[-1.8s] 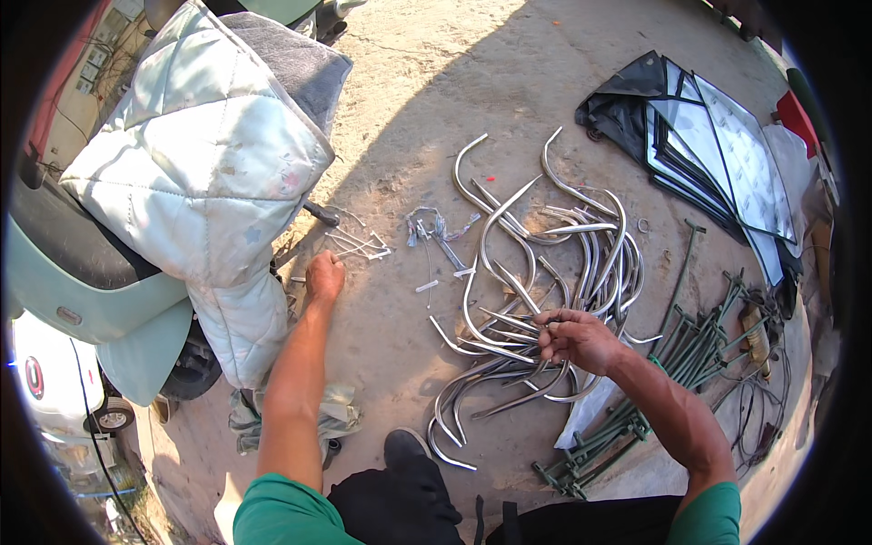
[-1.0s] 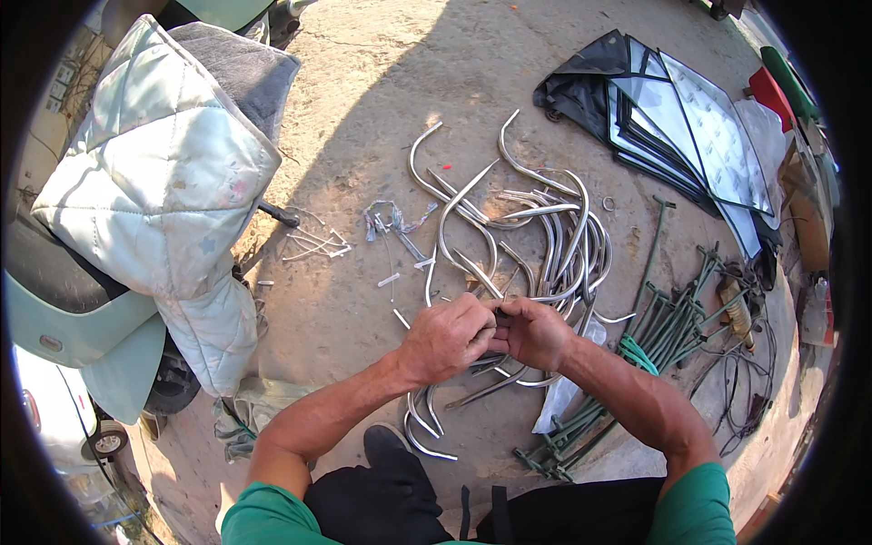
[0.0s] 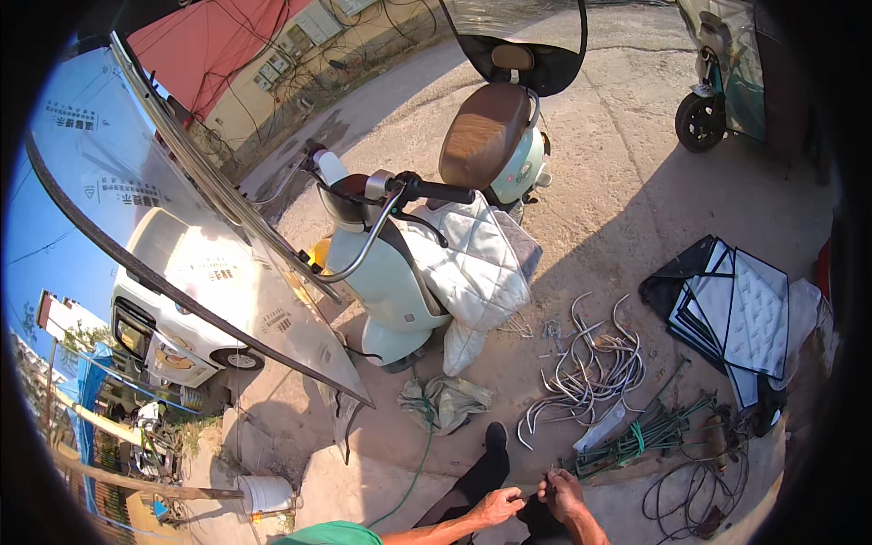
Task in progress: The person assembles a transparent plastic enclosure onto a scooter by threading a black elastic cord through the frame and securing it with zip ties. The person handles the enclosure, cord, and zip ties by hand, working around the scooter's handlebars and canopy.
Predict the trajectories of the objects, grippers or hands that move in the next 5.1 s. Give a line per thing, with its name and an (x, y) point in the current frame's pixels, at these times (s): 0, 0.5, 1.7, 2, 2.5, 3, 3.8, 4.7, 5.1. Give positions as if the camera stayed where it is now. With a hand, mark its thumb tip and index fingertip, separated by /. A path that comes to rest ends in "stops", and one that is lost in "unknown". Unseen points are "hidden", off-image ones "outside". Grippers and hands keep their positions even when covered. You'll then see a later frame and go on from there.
clear plastic windshield with black trim: (184, 252) (184, 252) (184, 252) (184, 252) (189, 167) (220, 152) (227, 165) (249, 161) (222, 152)
small metal bolt: (526, 496) hidden (337, 514) (282, 406) (108, 59) (117, 40) hidden hidden hidden
left hand: (523, 502)/(522, 502) outside (339, 530)/(338, 522) (277, 421)/(280, 408) (100, 70)/(112, 66) (112, 48)/(117, 47) (109, 53)/(106, 49) (114, 56)/(109, 46) (115, 54)/(111, 44)
right hand: (550, 475)/(546, 477) (534, 534)/(533, 532) (390, 484)/(372, 491) (456, 418)/(439, 420) outside (143, 7)/(155, 19) outside outside outside

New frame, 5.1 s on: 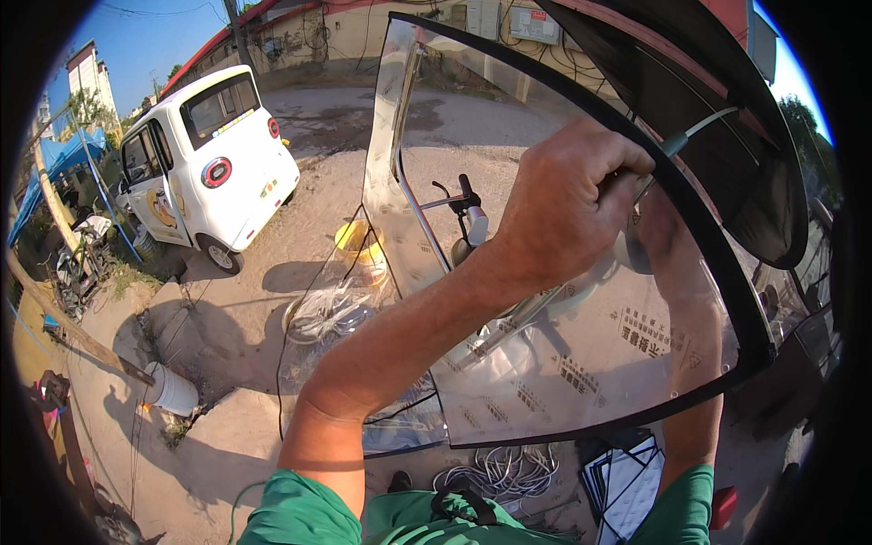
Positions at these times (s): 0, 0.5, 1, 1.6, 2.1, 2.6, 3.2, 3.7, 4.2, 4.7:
clear plastic windshield with black trim: (538, 300) (530, 279) (535, 291) (529, 290) (527, 289) (520, 298) (516, 296) (496, 275) (468, 266) (458, 264)
left hand: (624, 176)/(636, 163) (627, 176)/(630, 165) (617, 182)/(632, 161) (632, 187)/(640, 165) (612, 185)/(627, 158) (625, 188)/(639, 169) (638, 190)/(646, 169) (620, 185)/(630, 168) (626, 180)/(628, 168) (611, 181)/(621, 163)
right hand: (677, 180)/(652, 165) (667, 181)/(647, 170) (667, 178)/(650, 171) (668, 179)/(648, 175) (663, 179)/(646, 172) (657, 177)/(644, 170) (659, 178)/(646, 176) (655, 178)/(637, 178) (659, 184)/(640, 188) (655, 181)/(633, 198)

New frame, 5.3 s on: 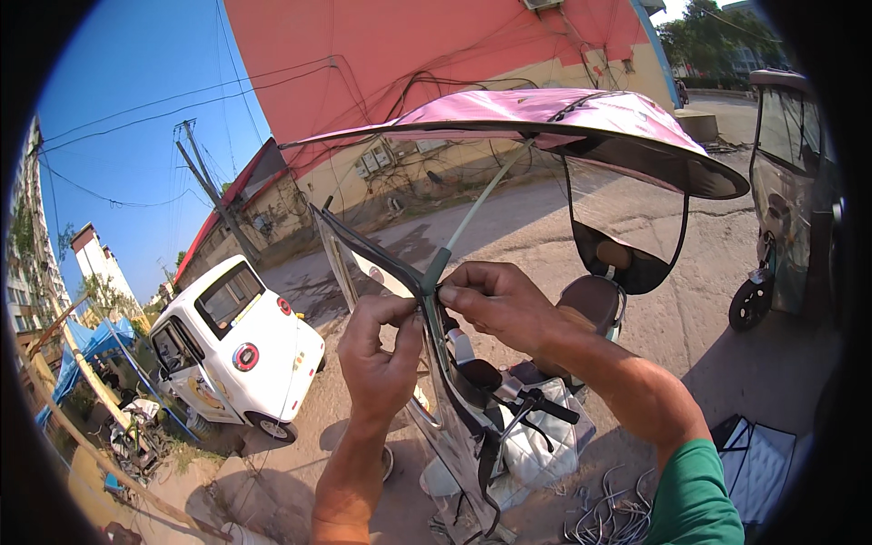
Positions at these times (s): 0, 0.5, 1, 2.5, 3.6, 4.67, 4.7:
clear plastic windshield with black trim: (425, 388) (409, 387) (399, 391) (508, 387) (527, 402) (510, 398) (510, 398)
right hand: (442, 294)/(452, 312) (442, 292)/(444, 312) (445, 305)/(437, 285) (458, 293)/(452, 283) (460, 276)/(455, 292) (450, 275)/(445, 290) (450, 273)/(446, 290)

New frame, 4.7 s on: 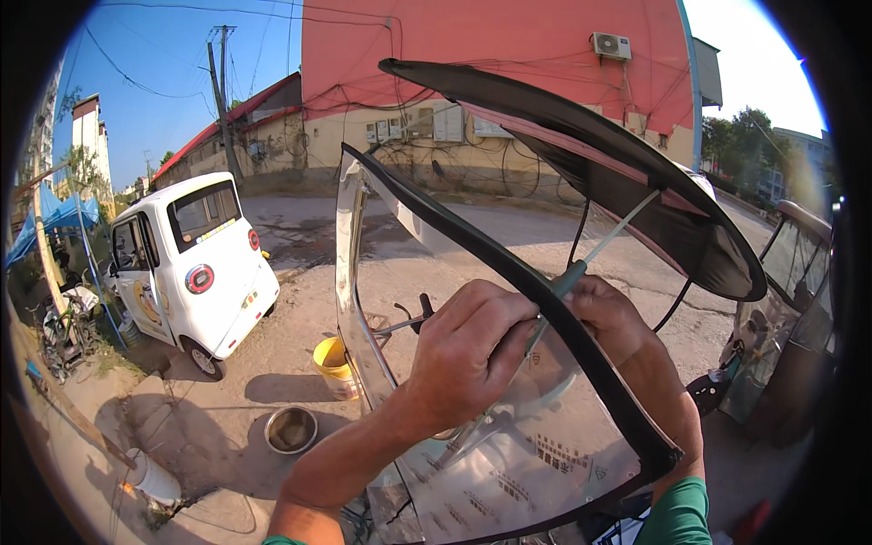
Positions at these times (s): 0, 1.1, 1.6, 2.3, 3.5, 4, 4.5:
clear plastic windshield with black trim: (484, 416) (451, 401) (457, 400) (495, 373) stops
left hand: (518, 322)/(530, 309) (523, 324)/(536, 310) (525, 328)/(536, 311) (323, 395)/(327, 385) (304, 500)/(303, 492) (251, 410)/(252, 405) (278, 378)/(280, 372)
right hand: (558, 287)/(541, 302) (548, 323)/(542, 299) (559, 293)/(546, 329) outside (324, 494)/(317, 482) (268, 413)/(265, 406) (292, 380)/(289, 378)

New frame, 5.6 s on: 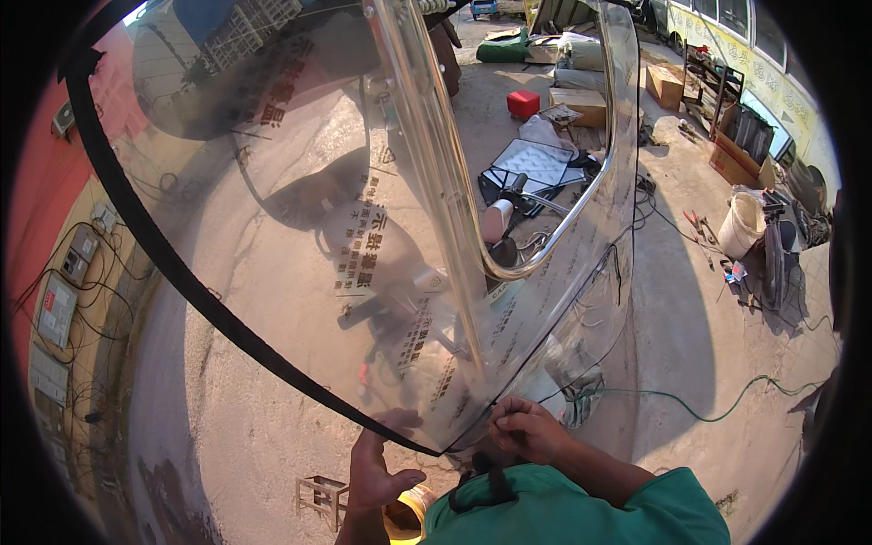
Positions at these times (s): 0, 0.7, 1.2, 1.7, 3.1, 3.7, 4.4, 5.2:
clear plastic windshield with black trim: (422, 232) (411, 232) (399, 226) (405, 221) (477, 192) (479, 187) (502, 185) (519, 186)
left hand: (430, 467)/(407, 419) (409, 426)/(415, 424) (390, 420)/(395, 417) (393, 414)/(398, 415) (320, 220)/(333, 199) outside outside outside
right hand: (501, 423)/(497, 417) (527, 411)/(518, 408) (503, 403)/(496, 401) (493, 353)/(485, 341) (547, 356)/(535, 342) (590, 159)/(575, 155) outside outside

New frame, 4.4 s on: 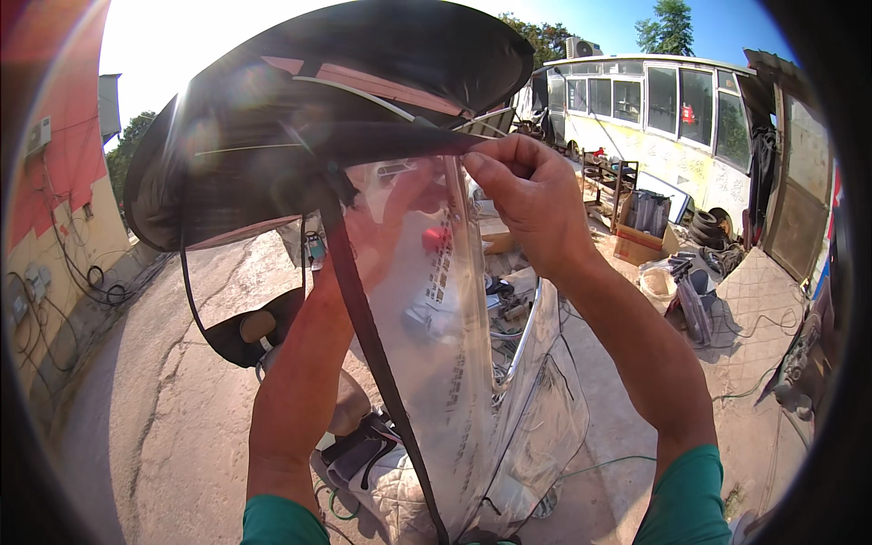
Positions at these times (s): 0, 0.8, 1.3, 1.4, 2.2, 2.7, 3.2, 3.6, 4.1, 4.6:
clear plastic windshield with black trim: (450, 320) (451, 322) (452, 323) (455, 323) (457, 324) (463, 326) (468, 331) (467, 326) (465, 330) (459, 330)
right hand: (471, 160)/(473, 168) (470, 167)/(476, 167) (469, 164)/(486, 170) (471, 166)/(486, 172) (471, 157)/(489, 176) (478, 164)/(487, 157) (478, 158)/(493, 163) (475, 163)/(488, 168) (474, 159)/(491, 160) (479, 171)/(489, 168)

